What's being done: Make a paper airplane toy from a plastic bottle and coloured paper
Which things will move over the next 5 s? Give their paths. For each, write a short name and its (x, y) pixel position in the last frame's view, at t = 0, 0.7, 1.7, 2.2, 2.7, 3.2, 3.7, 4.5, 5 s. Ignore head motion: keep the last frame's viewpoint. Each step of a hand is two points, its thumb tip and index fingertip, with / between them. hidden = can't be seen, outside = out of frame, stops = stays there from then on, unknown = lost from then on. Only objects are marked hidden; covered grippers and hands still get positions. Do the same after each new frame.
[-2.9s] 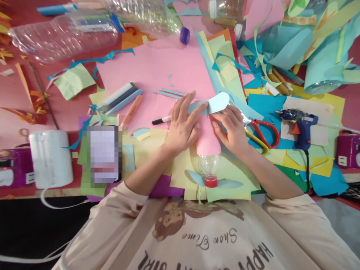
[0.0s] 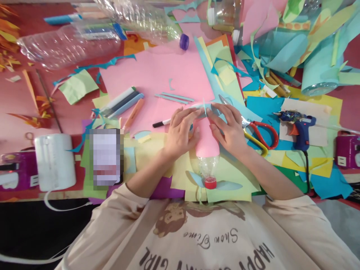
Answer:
plastic bottle airplane with pink wrap and blue fins: (207, 143) (207, 142) (207, 143) (207, 143) (208, 143) (209, 141) (203, 128) (210, 91) (204, 93)
pink paper wing with blue edge: (166, 109) (166, 109) (166, 109) (166, 109) (166, 109) (166, 109) (165, 110) (194, 114) (199, 138)
left hand: (197, 127)/(201, 111) (197, 129)/(201, 116) (197, 128)/(204, 116) (198, 127)/(206, 115) (198, 127)/(207, 115) (174, 104)/(178, 92) (166, 99)/(158, 99) (192, 128)/(205, 122) (203, 137)/(200, 121)
right hand: (212, 125)/(204, 112) (212, 125)/(203, 111) (214, 126)/(204, 112) (213, 125)/(205, 118) (213, 125)/(205, 118) (206, 149)/(202, 143) (205, 142)/(201, 126) (208, 139)/(202, 128) (215, 139)/(207, 136)

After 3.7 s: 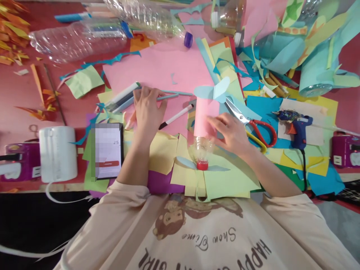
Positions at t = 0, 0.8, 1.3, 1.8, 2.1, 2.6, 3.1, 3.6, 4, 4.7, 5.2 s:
plastic bottle airplane with pink wrap and blue fins: (205, 123) (213, 87) (207, 88) (203, 88) (178, 94) (191, 104) stops
pink paper wing with blue edge: (168, 107) (197, 109) (201, 131) (183, 106) (199, 117) (200, 138) (200, 138) (201, 142) (201, 143) (203, 149) (202, 149)
dark blue hot glue gun: (298, 124) (298, 124) (298, 124) (298, 124) (298, 124) (298, 124) (307, 125) (320, 126) (278, 144) (236, 151) (233, 150)
left hand: (169, 96)/(161, 96) (194, 123)/(207, 117) (205, 131)/(202, 116) (175, 97)/(175, 96) (191, 110)/(193, 99) (199, 128)/(199, 124) (199, 124)/(200, 130) (204, 133)/(205, 134) (206, 134)/(206, 137) (197, 142)/(213, 133) (196, 143)/(213, 133)
right hand: (206, 137)/(203, 122) (209, 134)/(203, 124) (216, 133)/(208, 131) (209, 127)/(214, 99) (220, 123)/(208, 107) (305, 134)/(306, 131) unknown

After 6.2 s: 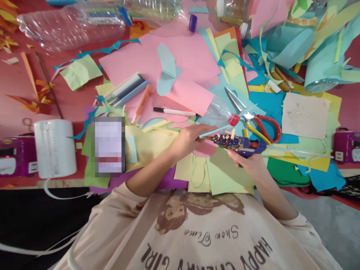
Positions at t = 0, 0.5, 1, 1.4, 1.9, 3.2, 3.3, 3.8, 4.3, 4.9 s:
dark blue hot glue gun: (240, 144) (242, 144) (242, 143) (243, 144) (244, 142) (249, 141) (249, 141) (250, 141) (253, 140) (256, 142)
left hand: (196, 137)/(217, 129) (197, 136)/(217, 129) (201, 135)/(217, 128) stops
right hand: (227, 151)/(234, 159) (228, 151)/(234, 158) (229, 151)/(236, 158) (230, 150)/(237, 158) (230, 149)/(237, 157) (234, 147)/(239, 156) (234, 147)/(239, 156) (236, 147)/(239, 153) (239, 147)/(241, 154) (240, 147)/(242, 153)

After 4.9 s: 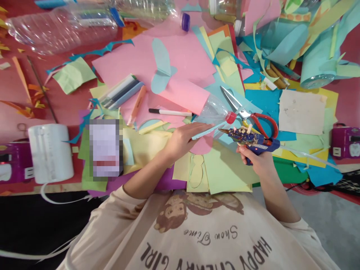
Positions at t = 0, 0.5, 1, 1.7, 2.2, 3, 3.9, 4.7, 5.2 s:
dark blue hot glue gun: (253, 140) (251, 142) (253, 140) (256, 139) (258, 138) (261, 137) (263, 136) (308, 117) (304, 118)
left hand: (200, 133)/(214, 127) (199, 133)/(215, 128) (199, 133)/(213, 128) (200, 133)/(215, 128) (201, 134)/(215, 128) (200, 134)/(214, 127) (200, 134)/(214, 128) (206, 134)/(189, 141) (206, 131)/(184, 140)
right hand: (238, 146)/(239, 152) (236, 148)/(241, 155) (238, 146)/(242, 154) (240, 145)/(243, 152) (242, 144)/(244, 151) (244, 143)/(248, 150) (245, 142)/(249, 148) (301, 123)/(306, 131) (277, 130)/(271, 133)

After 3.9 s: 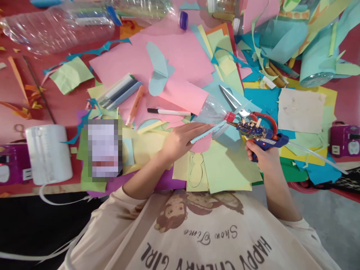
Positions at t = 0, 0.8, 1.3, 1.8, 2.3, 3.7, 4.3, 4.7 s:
plastic bottle airplane with pink wrap and blue fins: (190, 97) (190, 97) (190, 97) (190, 97) (190, 97) (198, 128) stops
pink paper wing with blue edge: (202, 141) (203, 142) (203, 141) (213, 143) (235, 151) (242, 136) (241, 125) (236, 124)
dark blue hot glue gun: (262, 135) (307, 116) (303, 116) stops
left hand: (199, 133)/(213, 127) (205, 133)/(188, 141) (205, 130)/(184, 140) (208, 132)/(193, 143) (142, 81)/(129, 49) (191, 103)/(195, 86) (191, 105)/(195, 89) (192, 105)/(195, 89)
right hand: (244, 141)/(248, 147) (300, 122)/(305, 130) (276, 128)/(271, 132) (222, 135)/(220, 143) (240, 142)/(239, 145) (240, 125)/(239, 124) (218, 115)/(224, 118) (214, 114)/(220, 116)

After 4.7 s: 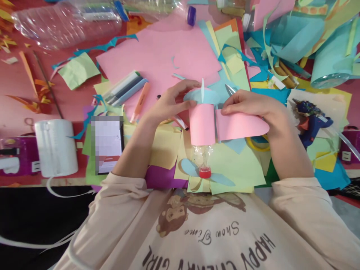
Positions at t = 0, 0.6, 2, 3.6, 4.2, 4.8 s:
right hand: (219, 114)/(225, 117) (218, 113)/(224, 114) (217, 113)/(222, 116) (222, 141)/(221, 115) (219, 144)/(218, 116) (218, 144)/(218, 116)

